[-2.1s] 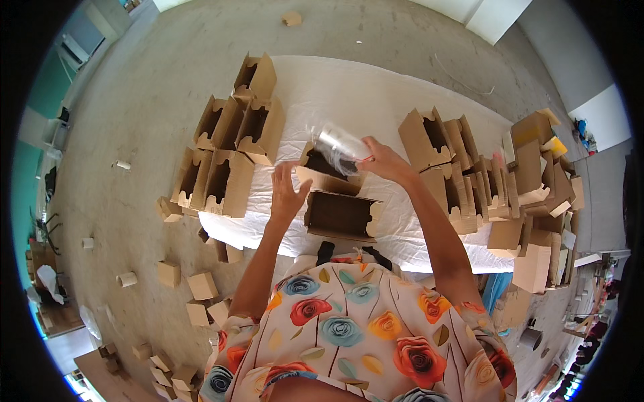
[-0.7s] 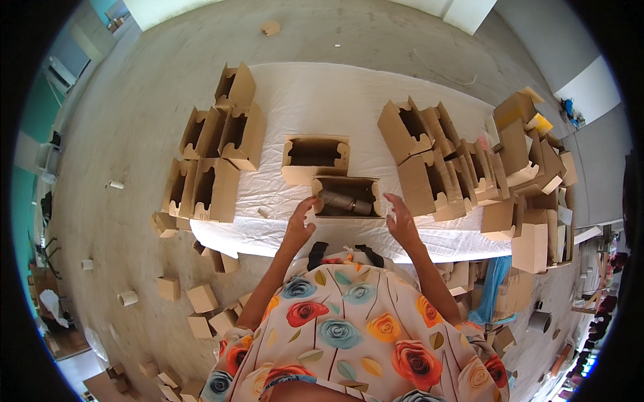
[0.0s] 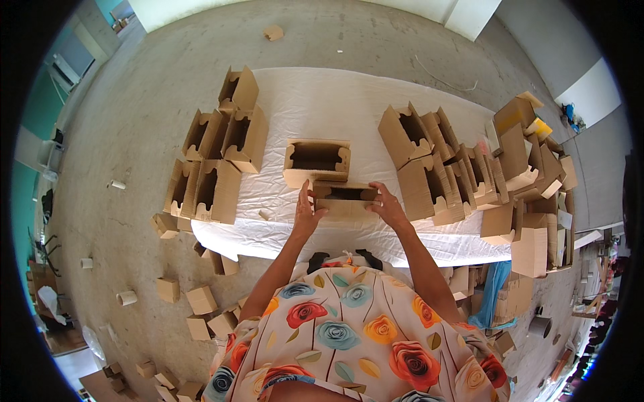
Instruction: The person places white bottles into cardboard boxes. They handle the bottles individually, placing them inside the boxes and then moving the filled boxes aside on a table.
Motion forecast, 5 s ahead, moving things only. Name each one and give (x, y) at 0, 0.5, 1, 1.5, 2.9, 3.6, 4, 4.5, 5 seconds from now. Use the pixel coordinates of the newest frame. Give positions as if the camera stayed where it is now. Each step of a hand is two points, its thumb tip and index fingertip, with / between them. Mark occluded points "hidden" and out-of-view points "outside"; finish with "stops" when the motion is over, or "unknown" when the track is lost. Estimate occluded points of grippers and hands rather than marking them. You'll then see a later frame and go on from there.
brown cardboard box: (344, 200) (343, 200) (341, 202) (292, 146) (299, 105) stops
brown cardboard box: (317, 163) (317, 163) (315, 162) (353, 137) (339, 176) stops
left hand: (326, 211)/(313, 185) (329, 210)/(323, 188) (327, 226)/(331, 195) (288, 190)/(269, 158) (311, 185)/(312, 168) (298, 181)/(294, 162) (229, 144)/(229, 141) (250, 150)/(249, 139) (254, 163)/(248, 152)
right hand: (369, 209)/(372, 183) (368, 211)/(370, 190) (337, 184)/(336, 163) (365, 164)/(366, 161) (339, 202)/(348, 201) (353, 205)/(365, 161) (352, 203)/(355, 158) (355, 206)/(360, 162) (354, 206)/(359, 167)

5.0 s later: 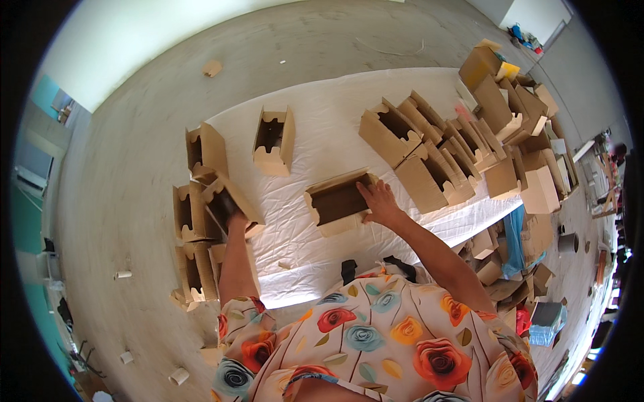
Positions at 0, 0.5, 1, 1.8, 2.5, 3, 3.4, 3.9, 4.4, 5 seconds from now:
brown cardboard box: (340, 202) (342, 202) (340, 203) (337, 204) (352, 214) (349, 211) (350, 208) (346, 205) stops
brown cardboard box: (231, 205) (234, 209) (242, 196) stops
plastic-wrapped white bottle: hidden hidden (224, 189) (373, 197) (339, 211) (350, 216) (350, 216) (350, 216) hidden hidden
left hand: (250, 212)/(240, 202) (241, 201)/(230, 200) (218, 203)/(215, 190) (355, 209)/(354, 196) (317, 216)/(315, 199) (313, 221)/(308, 200) (323, 229)/(326, 210) (322, 231)/(319, 207) (328, 219)/(318, 200) (325, 219)/(320, 206)
right hand: (367, 222)/(359, 183) (369, 222)/(361, 185) (367, 222)/(364, 199) (378, 178)/(365, 180) (344, 210)/(341, 202) (374, 202)/(371, 183) (387, 204)/(384, 184) (379, 212)/(371, 198) (370, 204)/(368, 186) (365, 206)/(363, 181)

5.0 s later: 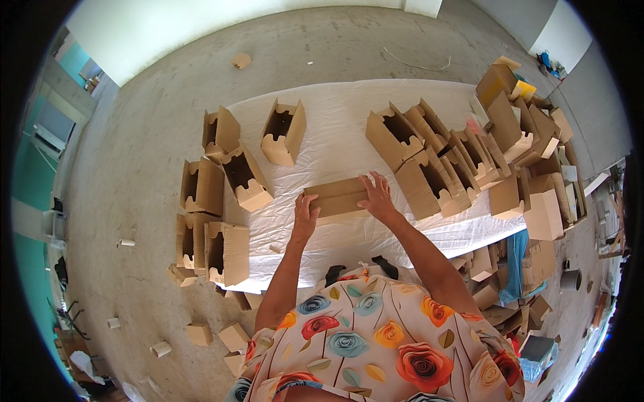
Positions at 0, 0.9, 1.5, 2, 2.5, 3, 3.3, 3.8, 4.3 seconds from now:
brown cardboard box: (337, 198) (336, 160) (310, 121) stops
brown cardboard box: (247, 179) (247, 179) (247, 179) (244, 183) (322, 189) (342, 214) stops
left hand: (319, 210)/(316, 197) (284, 176)/(260, 160) (279, 158)/(267, 141) (267, 204)/(257, 198) (313, 225)/(316, 222) (325, 235)/(316, 222) (328, 238)/(313, 214) (215, 239)/(201, 232) (209, 231)/(207, 231)
right hand: (360, 204)/(360, 179) (343, 178)/(366, 163) (305, 149)/(327, 132) (342, 192)/(348, 173) (324, 209)/(317, 202) (345, 227)/(340, 203) (351, 229)/(347, 189) (352, 234)/(348, 184) (353, 232)/(351, 184)

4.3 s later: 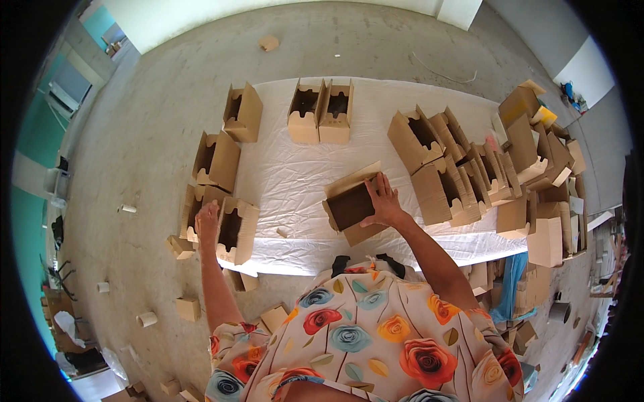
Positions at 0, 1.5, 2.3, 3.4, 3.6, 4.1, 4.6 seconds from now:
brown cardboard box: (235, 230) (248, 230) (244, 220) stops
plastic-wrapped white bottle: hidden hidden (211, 177) (370, 199) (371, 203) (355, 205) (363, 207)
left hand: (217, 206)/(215, 205) (263, 219)/(252, 200) (223, 180)/(195, 172) (330, 200)/(330, 192) (335, 197)/(331, 194) (330, 193)/(324, 190) (341, 205)/(330, 200)
right hand: (363, 227)/(367, 179) (362, 226)/(369, 182) (346, 206)/(351, 183) (387, 195)/(393, 181) (373, 204)/(379, 187) (364, 205)/(371, 184) (387, 205)/(396, 182)

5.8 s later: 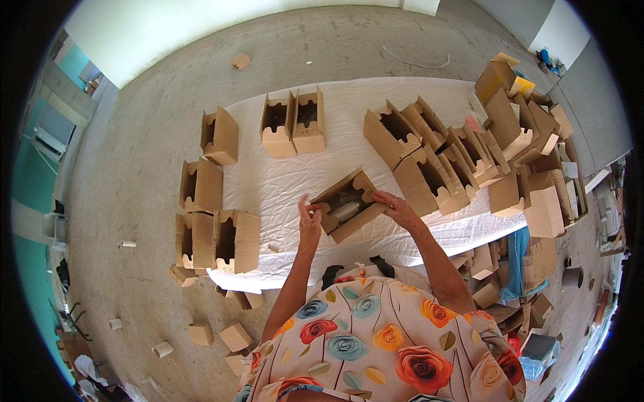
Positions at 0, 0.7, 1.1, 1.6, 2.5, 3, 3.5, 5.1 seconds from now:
brown cardboard box: (347, 206) (345, 202) (345, 202) (319, 203) (251, 140) stops
brown cardboard box: (235, 240) (235, 240) (235, 240) (235, 240) (235, 240) (250, 249) (313, 211) (317, 216)
left hand: (318, 211)/(311, 198) (332, 224)/(327, 207) (338, 229)/(329, 206) (317, 236)/(301, 213) (261, 170)/(242, 152) (272, 252)/(253, 243) (324, 230)/(326, 225) (208, 259)/(204, 257)
right hand: (387, 212)/(376, 192) (372, 198)/(372, 177) (371, 198)/(368, 183) (369, 202)/(372, 182) (357, 211)/(358, 200) (352, 215)/(352, 205) (327, 212)/(323, 207) (343, 239)/(327, 191)

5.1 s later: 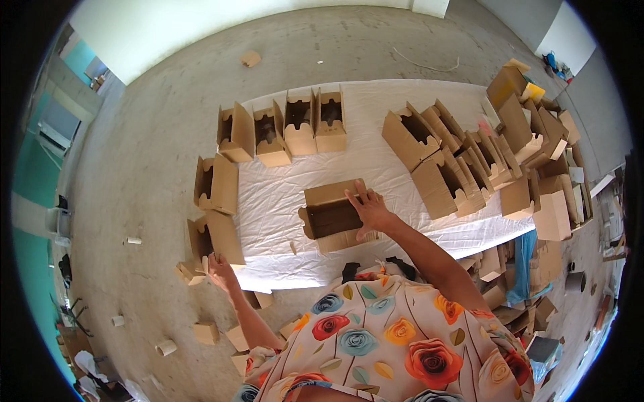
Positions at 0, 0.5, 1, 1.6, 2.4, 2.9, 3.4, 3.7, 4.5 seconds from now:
brown cardboard box: (214, 241) (239, 248) (242, 256) (241, 238) stops
plastic-wrapped white bottle: hidden hidden hidden (232, 247) (343, 219) (343, 211) (339, 221) stops
left hand: (222, 257)/(218, 255) (236, 258)/(240, 258) (258, 266)/(249, 261) (230, 247)/(220, 241) (335, 232)/(331, 220) (331, 217)/(334, 202) (311, 228)/(309, 212) (319, 235)/(322, 217) (323, 241)/(323, 226)
right hand: (362, 239)/(348, 190) (361, 240)/(348, 191) (361, 239)/(347, 191) (362, 240)/(348, 191) (360, 240)/(347, 192) (359, 240)/(347, 192) (359, 238)/(357, 188) (359, 239)/(353, 191) (372, 211)/(365, 194)

